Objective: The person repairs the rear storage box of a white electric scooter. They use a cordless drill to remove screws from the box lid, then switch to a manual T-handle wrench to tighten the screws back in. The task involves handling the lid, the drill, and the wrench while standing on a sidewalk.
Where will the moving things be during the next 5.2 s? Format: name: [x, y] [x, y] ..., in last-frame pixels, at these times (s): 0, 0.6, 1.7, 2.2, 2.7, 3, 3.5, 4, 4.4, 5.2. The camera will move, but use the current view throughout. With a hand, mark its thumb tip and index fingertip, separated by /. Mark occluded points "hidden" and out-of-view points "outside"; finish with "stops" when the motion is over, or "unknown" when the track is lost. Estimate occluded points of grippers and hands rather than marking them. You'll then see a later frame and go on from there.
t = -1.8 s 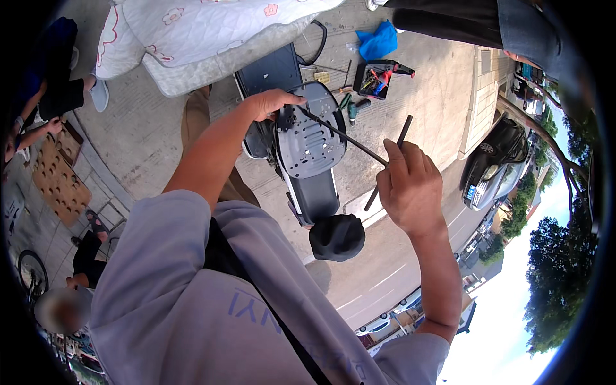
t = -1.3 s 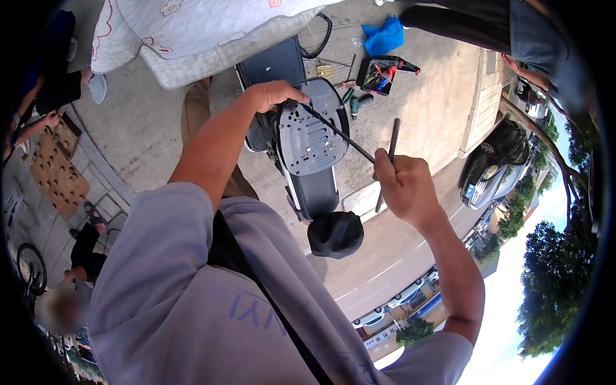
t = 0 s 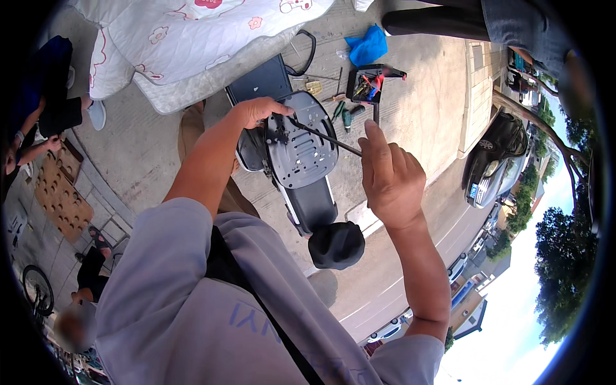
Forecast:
black T-handle socket wrench: [341, 144] [326, 139] [326, 144] [345, 137] [344, 133] [349, 128] [359, 150] [324, 147] [317, 141] [313, 138]
right hand: [367, 148]/[373, 128] [354, 164]/[370, 174] [342, 162]/[340, 170] [370, 169]/[372, 136] [374, 173]/[358, 157] [377, 110]/[381, 112] [387, 156]/[383, 125] [390, 153]/[374, 135] [362, 161]/[358, 155] [336, 151]/[342, 152]

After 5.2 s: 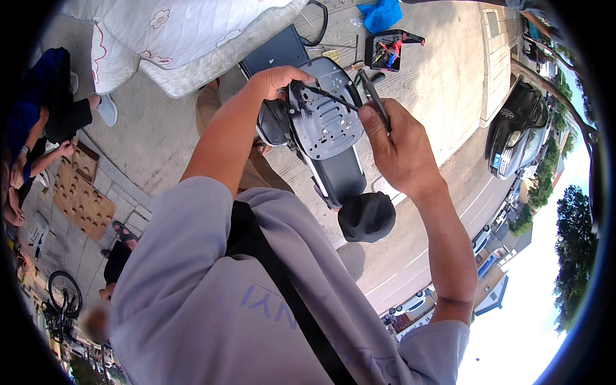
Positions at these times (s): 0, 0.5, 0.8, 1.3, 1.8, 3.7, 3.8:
black T-handle socket wrench: [342, 102] [331, 96] [339, 93] [351, 96] [358, 106] [350, 105] [350, 104]
right hand: [368, 115]/[373, 117] [372, 152]/[353, 146] [393, 109]/[375, 106] [384, 102]/[382, 109] [396, 119]/[406, 90] [372, 132]/[383, 136] [373, 136]/[380, 139]

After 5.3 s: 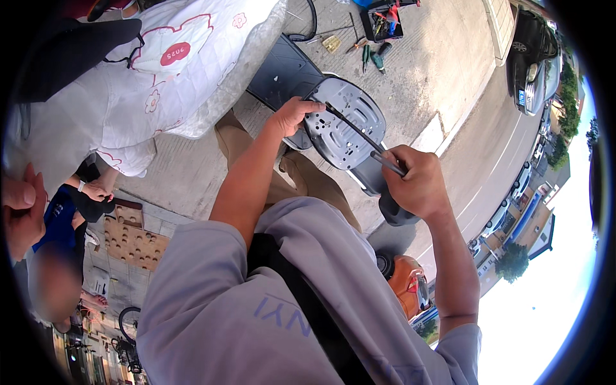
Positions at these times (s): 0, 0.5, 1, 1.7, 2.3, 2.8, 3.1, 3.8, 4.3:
black T-handle socket wrench: [363, 135] [367, 130] [370, 136] [435, 205] [424, 196] [379, 222] [374, 240] [407, 239] [455, 230]
small silver open-end spanner: hidden hidden hidden hidden [270, 93] [372, 220] [379, 236] [409, 240] hidden
left hand: [324, 107]/[327, 107] [324, 111]/[326, 107] [328, 105]/[329, 107] [291, 97]/[285, 97] [274, 92]/[266, 101] [372, 213]/[375, 214] [373, 253]/[374, 236] [413, 354]/[422, 353] [441, 322]/[446, 320]
right hand: [385, 160]/[393, 166] [390, 157]/[398, 165] [391, 157]/[396, 164] [440, 202]/[430, 204] [429, 225]/[420, 219] [371, 235]/[369, 221] [371, 251]/[368, 247] [403, 249]/[397, 246] [440, 245]/[437, 241]

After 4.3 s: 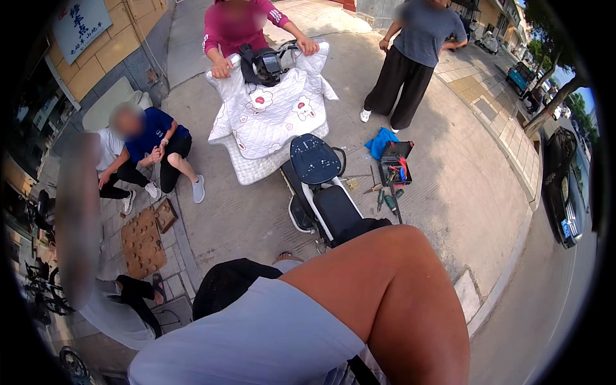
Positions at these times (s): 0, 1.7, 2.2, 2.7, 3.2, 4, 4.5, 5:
black T-handle socket wrench: [396, 200] [437, 259] [451, 206] [414, 189] [391, 206] [373, 222] [367, 219] [367, 215]
small silver open-end spanner: hidden [451, 257] [464, 203] [423, 181] hidden hidden hidden hidden
right hand: [400, 252]/[395, 251] [447, 263]/[445, 270] [461, 211]/[460, 218] [425, 186]/[424, 190] [396, 203]/[395, 204] [382, 226]/[382, 225] [380, 226]/[377, 224] [369, 208]/[370, 209]

